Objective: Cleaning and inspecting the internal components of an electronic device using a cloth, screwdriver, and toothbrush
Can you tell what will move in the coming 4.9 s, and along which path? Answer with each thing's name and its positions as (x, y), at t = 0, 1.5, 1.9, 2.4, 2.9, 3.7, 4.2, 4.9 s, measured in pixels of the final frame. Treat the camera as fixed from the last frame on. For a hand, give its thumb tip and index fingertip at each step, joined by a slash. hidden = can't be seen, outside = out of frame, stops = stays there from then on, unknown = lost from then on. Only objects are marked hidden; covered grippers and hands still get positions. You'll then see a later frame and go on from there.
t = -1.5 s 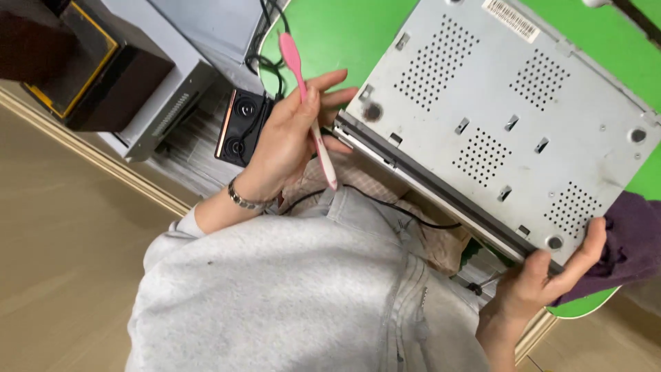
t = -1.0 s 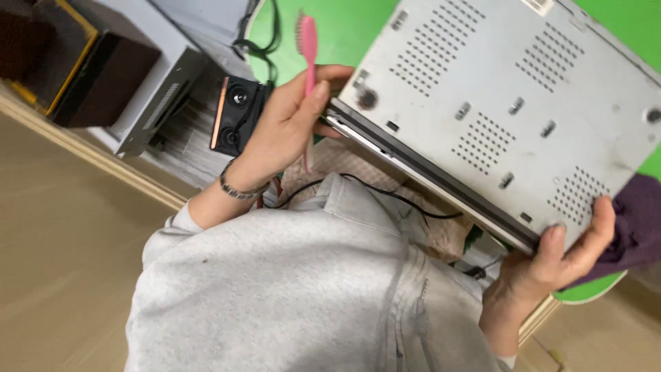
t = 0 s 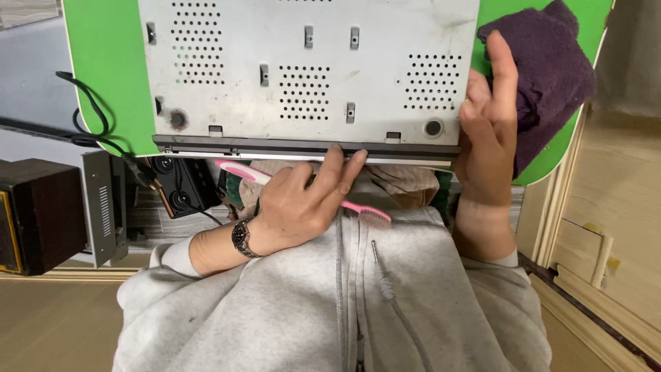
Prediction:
pink and white toothbrush: (303, 192) (344, 179) (348, 182) (349, 185) (354, 186) (322, 200) (322, 197) (217, 215)
left hand: (333, 167)/(364, 153) (375, 145)/(393, 132) (375, 150)/(393, 131) (362, 150)/(389, 133) (359, 150)/(391, 134) (339, 172)/(366, 152) (344, 169)/(363, 147) (235, 178)/(230, 185)
right hand: (466, 103)/(496, 36) (464, 107)/(472, 53) (466, 105)/(473, 51) (464, 107)/(471, 52) (463, 105)/(473, 52) (371, 178)/(390, 139) (381, 159)/(390, 135) (381, 156)/(390, 136)

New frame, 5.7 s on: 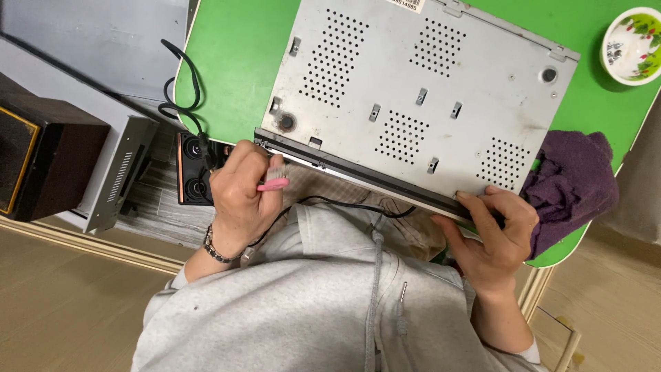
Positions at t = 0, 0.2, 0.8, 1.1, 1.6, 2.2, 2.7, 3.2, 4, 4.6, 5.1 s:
pink and white toothbrush: (260, 194) (260, 184) (271, 168) (273, 168) (273, 167) (273, 167) (258, 168) (254, 171) (251, 171) (253, 168) (252, 165)
left hand: (280, 154)/(265, 182) (284, 150)/(274, 138) (294, 146)/(276, 106) (297, 149)/(276, 105) (300, 150)/(276, 106) (300, 150)/(277, 106) (286, 145)/(264, 107) (264, 144)/(254, 110) (299, 171)/(258, 109) (300, 162)/(258, 106) (302, 163)/(262, 110)
right hand: (440, 208)/(462, 197) (441, 207)/(462, 196) (442, 207)/(463, 195) (442, 207)/(463, 195) (441, 207)/(463, 196) (441, 207)/(462, 195) (434, 211)/(462, 196) (359, 182)/(350, 173) (308, 170)/(311, 139) stops

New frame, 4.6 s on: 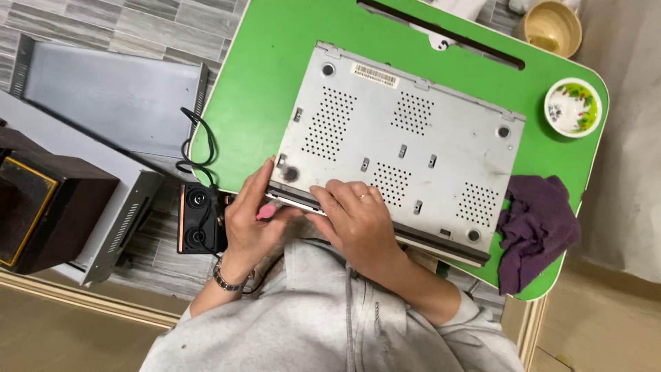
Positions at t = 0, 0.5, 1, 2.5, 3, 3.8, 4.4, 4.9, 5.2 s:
pink and white toothbrush: (262, 214) (262, 212) (262, 214) (278, 238) (288, 243) (341, 256) (370, 268) (369, 265) (386, 265)
left hand: (303, 208)/(268, 162) (305, 209)/(271, 165) (304, 207)/(272, 164) (312, 239)/(316, 208) (305, 224)/(320, 212) (379, 242)/(390, 230) (397, 239)/(406, 240) (389, 236)/(405, 243) (415, 262)/(433, 248)
right hand: (310, 212)/(312, 188) (312, 213)/(311, 190) (306, 206)/(303, 194) (336, 208)/(329, 171) (335, 204)/(336, 174) (493, 226)/(510, 207) (448, 239)/(490, 197) (468, 234)/(519, 187) (521, 189)/(501, 164)

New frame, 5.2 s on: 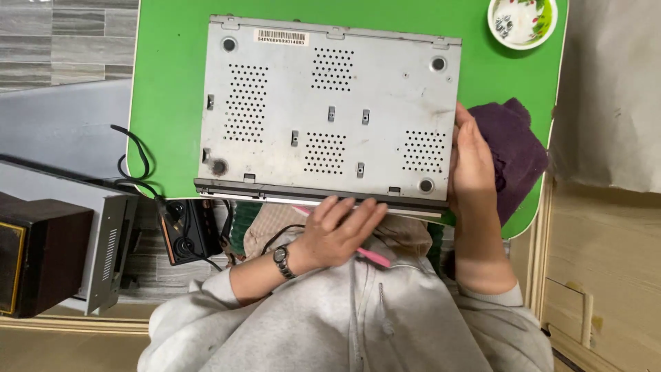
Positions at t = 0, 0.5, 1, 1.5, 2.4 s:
pink and white toothbrush: (341, 238) (366, 231) (374, 234) (381, 240) (326, 259)
left hand: (370, 228)/(386, 209) (396, 217)/(416, 203) (407, 213)/(419, 203) (424, 214)/(413, 206) (372, 260)/(376, 240)
right hand: (468, 125)/(449, 102) (445, 115)/(436, 99) (442, 96)/(428, 88) (448, 100)/(435, 109) (453, 94)/(436, 100)

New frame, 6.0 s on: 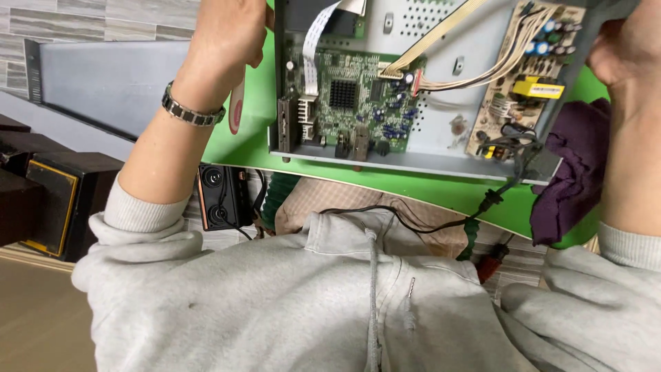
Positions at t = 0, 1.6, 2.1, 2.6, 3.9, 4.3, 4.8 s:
silver metal set-top box: (426, 62) (405, 70) (407, 64) (407, 64) (407, 64) (399, 67) (401, 70)
pink and white toothbrush: (238, 83) (252, 86) (202, 88) (276, 211) (498, 123) (349, 58) (372, 36)
purple cloth: (571, 165) (571, 165) (597, 230) (612, 267) hidden hidden hidden
left hand: (258, 20)/(259, 42) (254, 53)/(276, 72) (218, 49)/(252, 41) (311, 208)/(347, 192) (357, 183)/(340, 146) (335, 149)/(329, 132) (336, 150)/(332, 131)

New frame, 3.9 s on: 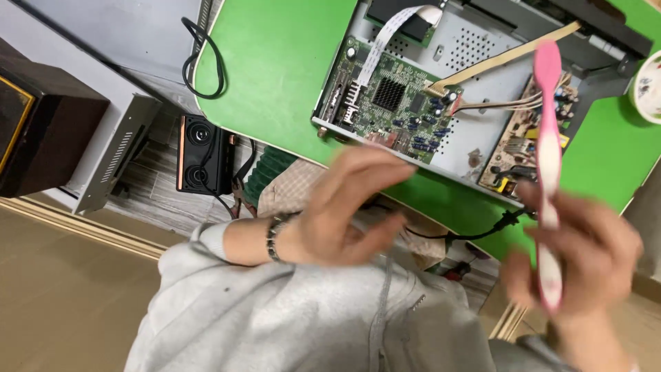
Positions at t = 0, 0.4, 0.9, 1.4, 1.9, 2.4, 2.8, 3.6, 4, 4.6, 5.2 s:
pink and white toothbrush: (548, 170) (425, 57) (453, 39) (473, 35) (464, 25) (451, 25) (471, 41) (451, 24) (453, 24) (463, 29) (469, 50)
left hand: (407, 201)/(409, 160) (378, 152)/(375, 131) (377, 152)/(378, 131) (375, 152)/(378, 130) (385, 154)/(375, 142) (387, 152)/(374, 142) (389, 152)/(375, 140) (391, 157)/(376, 144) (392, 156)/(376, 144) (390, 157)/(376, 146) (385, 155)/(374, 144)
right hand: (518, 225)/(521, 231) (425, 85)/(413, 73) (477, 74)/(450, 64) (489, 86)/(475, 34) (473, 76)/(461, 15) (464, 77)/(448, 18) (478, 93)/(469, 41) (461, 74)/(453, 25) (462, 79)/(453, 26) (472, 89)/(463, 35) (465, 108)/(469, 49)

